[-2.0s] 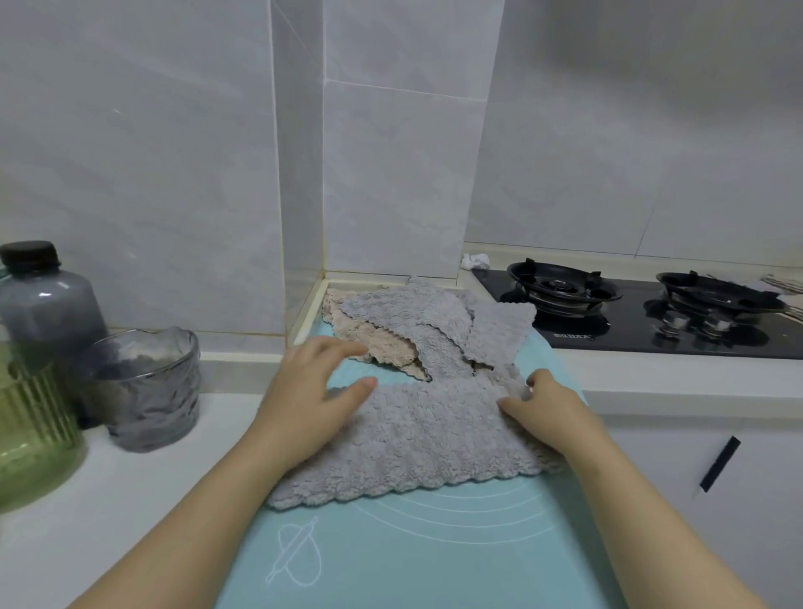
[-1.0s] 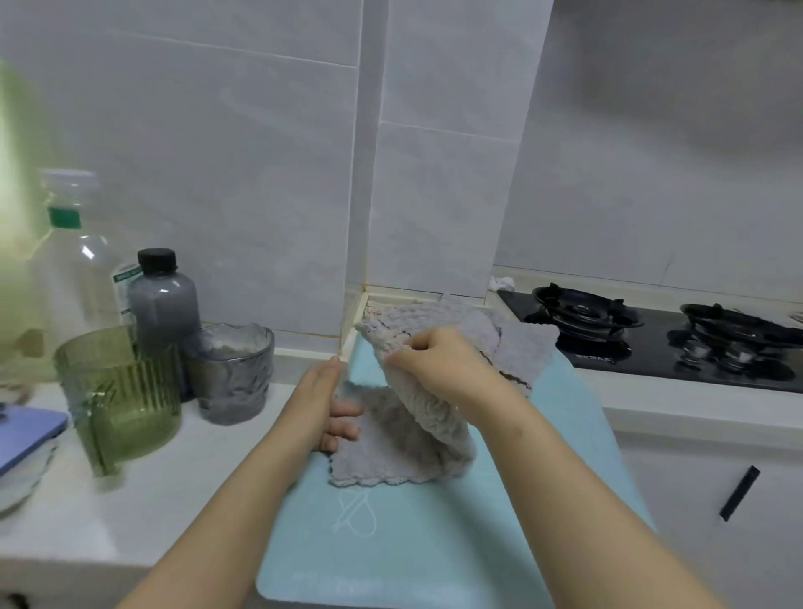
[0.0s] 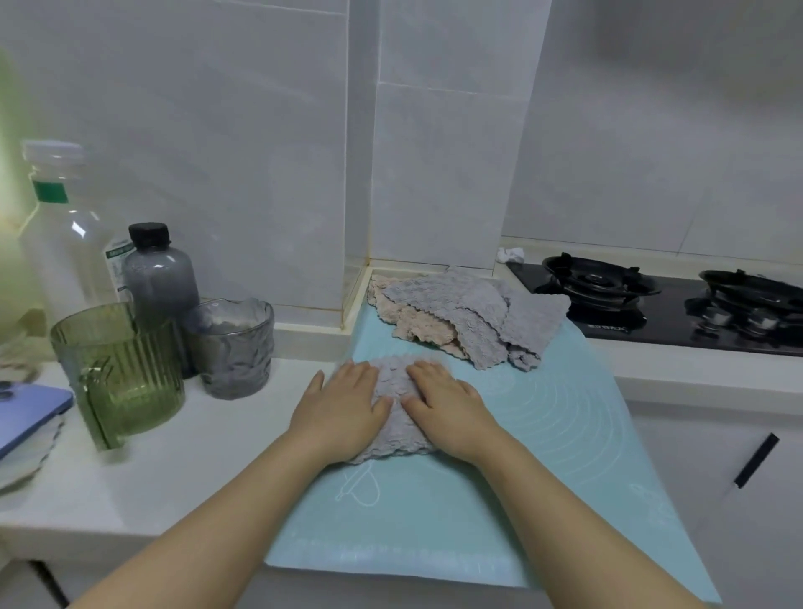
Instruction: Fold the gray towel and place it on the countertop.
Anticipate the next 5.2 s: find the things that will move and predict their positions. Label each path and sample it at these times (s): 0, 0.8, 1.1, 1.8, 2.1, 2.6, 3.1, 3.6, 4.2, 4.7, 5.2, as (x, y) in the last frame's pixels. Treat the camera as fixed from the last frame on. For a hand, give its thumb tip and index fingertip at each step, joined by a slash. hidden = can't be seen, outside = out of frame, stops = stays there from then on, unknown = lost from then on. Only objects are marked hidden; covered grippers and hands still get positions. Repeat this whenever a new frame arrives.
gray textured towel: (395, 408) (401, 405) (400, 409) (537, 351) (703, 362) outside outside outside outside outside (802, 282)
left hand: (387, 390)/(375, 355) (376, 388)/(357, 366) (374, 403)/(352, 400) (491, 338)/(493, 365) (658, 348)/(631, 321) outside outside outside outside (786, 284)/(773, 278) (796, 284)/(777, 279)
right hand: (402, 390)/(405, 358) (445, 388)/(460, 376) (441, 396)/(457, 411) (575, 318)/(544, 323) (734, 368)/(719, 372) outside outside outside outside outside outside/(794, 282)

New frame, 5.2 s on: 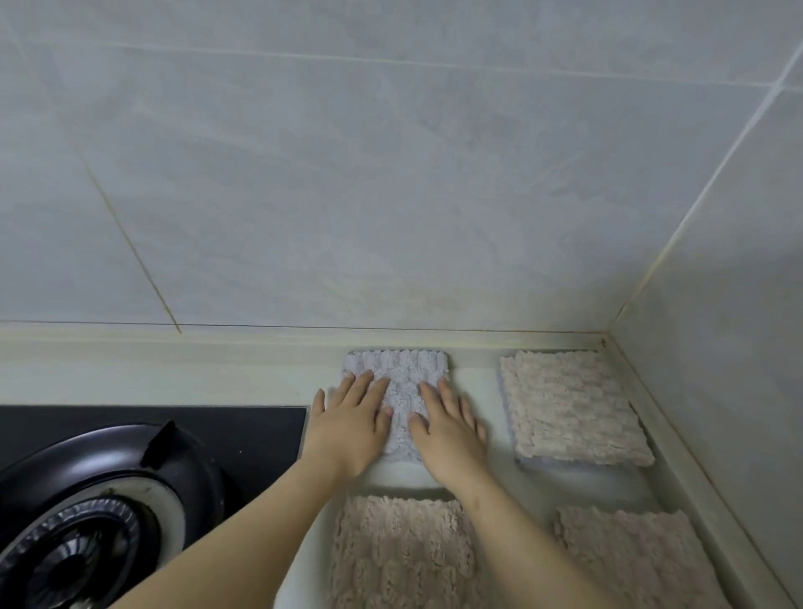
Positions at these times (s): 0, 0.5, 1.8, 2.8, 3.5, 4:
left hand: (386, 400)/(385, 368) (330, 431)/(324, 388) unknown
right hand: (414, 409)/(419, 375) (404, 429)/(406, 393) unknown

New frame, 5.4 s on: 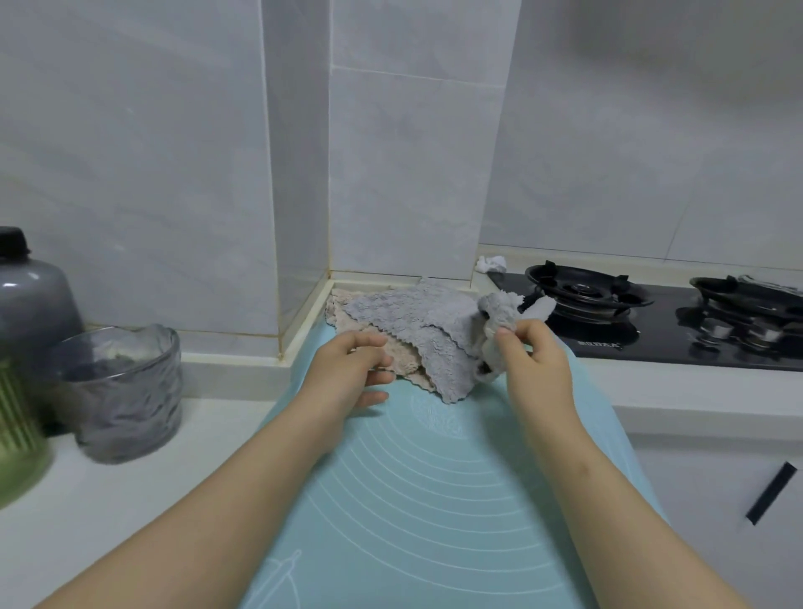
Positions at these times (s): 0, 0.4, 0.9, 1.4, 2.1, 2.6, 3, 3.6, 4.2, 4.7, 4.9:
gray textured towel: (502, 326) (444, 338) (395, 378) (414, 423) (490, 488) (460, 464) (421, 444) (418, 440) (426, 412) (432, 434) (436, 428)
left hand: (382, 347)/(389, 336) (434, 398)/(438, 350) (347, 296)/(351, 284) (393, 350)/(387, 366) (432, 380)/(427, 373) (403, 399)/(405, 400) (337, 337)/(345, 328) (324, 337)/(342, 330) (370, 330)/(352, 278) (404, 383)/(405, 360) (382, 391)/(377, 388)
right hand: (499, 328)/(495, 342) (444, 337)/(462, 353) (456, 336)/(468, 310) (464, 347)/(462, 327) (481, 388)/(486, 360) (479, 392)/(484, 397) (500, 340)/(502, 326) (508, 329)/(504, 331) (487, 333)/(520, 281) (480, 366)/(479, 367) (532, 377)/(529, 365)

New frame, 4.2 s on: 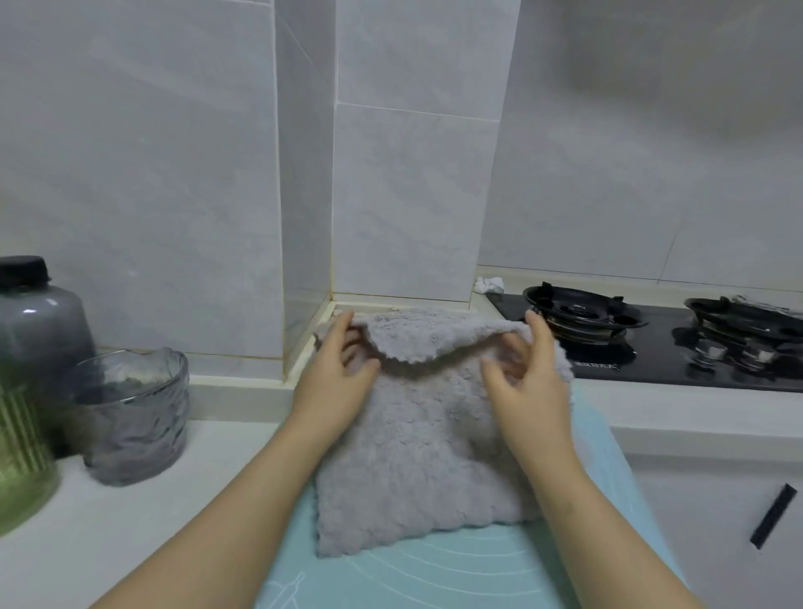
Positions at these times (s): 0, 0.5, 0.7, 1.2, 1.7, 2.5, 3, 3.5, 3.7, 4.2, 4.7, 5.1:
gray textured towel: (427, 433) (433, 456) (439, 455) (448, 457) (456, 456) (475, 574) (449, 509) (431, 465) (434, 468) (432, 466) (430, 455) (429, 448)
left hand: (372, 353)/(355, 302) (406, 404)/(406, 381) (385, 412)/(379, 410) (380, 484)/(378, 454) (314, 485)/(324, 477) (228, 557)/(292, 488) (299, 420)/(278, 460) (322, 393)/(310, 408) (330, 402)/(317, 402) (327, 396)/(318, 398) (320, 392)/(322, 384) (311, 374)/(320, 366)
right hand: (486, 355)/(516, 305) (480, 388)/(478, 389) (530, 399)/(527, 386) (570, 448)/(556, 426) (592, 481)/(588, 480) outside/(678, 567) (608, 465)/(635, 496) (544, 416)/(556, 434) (527, 420)/(538, 432) (534, 420)/(531, 419) (554, 400)/(557, 398) (558, 388)/(547, 375)

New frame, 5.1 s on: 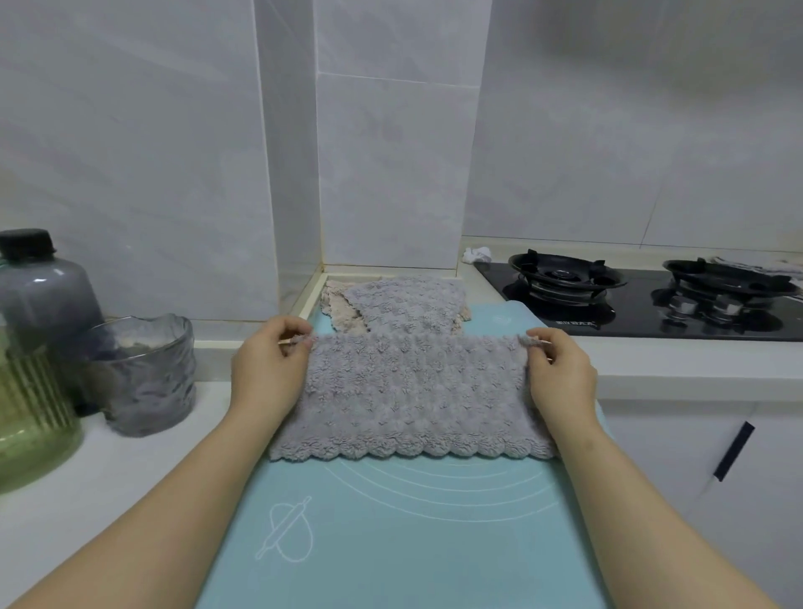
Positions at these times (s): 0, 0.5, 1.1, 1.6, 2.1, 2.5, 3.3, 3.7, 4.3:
gray textured towel: (417, 397) (424, 407) (399, 400) (349, 406) (356, 408) (350, 410) (356, 394) (356, 393) (675, 333)
left hand: (305, 335)/(313, 326) (429, 428)/(440, 386) (310, 302)/(334, 320) (325, 364)/(326, 353) (347, 390)/(342, 349) (344, 401)/(341, 368) (335, 430)/(321, 431) (335, 421)/(295, 412) (645, 340)/(645, 330)
right hand: (532, 340)/(523, 328) (509, 386)/(518, 358) (445, 301)/(434, 261) (390, 335)/(375, 320) (368, 378)/(370, 350) (368, 387)/(374, 361) (370, 398)/(407, 366) (385, 422)/(405, 434) (701, 360)/(676, 355)

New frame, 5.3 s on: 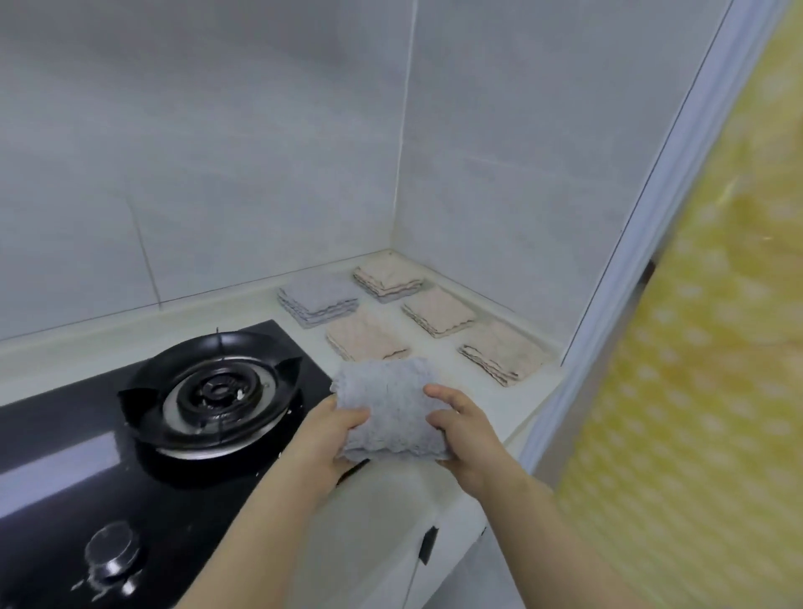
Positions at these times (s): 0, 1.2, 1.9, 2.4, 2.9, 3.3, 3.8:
gray textured towel: (389, 408) (446, 293) (438, 302) (448, 299) (448, 299) hidden hidden
left hand: (373, 408)/(379, 390) (423, 300)/(430, 284) (435, 306)/(419, 296) (417, 299)/(412, 288) (309, 353)/(295, 342) outside unknown
right hand: (430, 417)/(418, 388) (463, 294)/(448, 287) (440, 300)/(435, 289) (433, 288)/(427, 277) (335, 329)/(320, 329) outside unknown

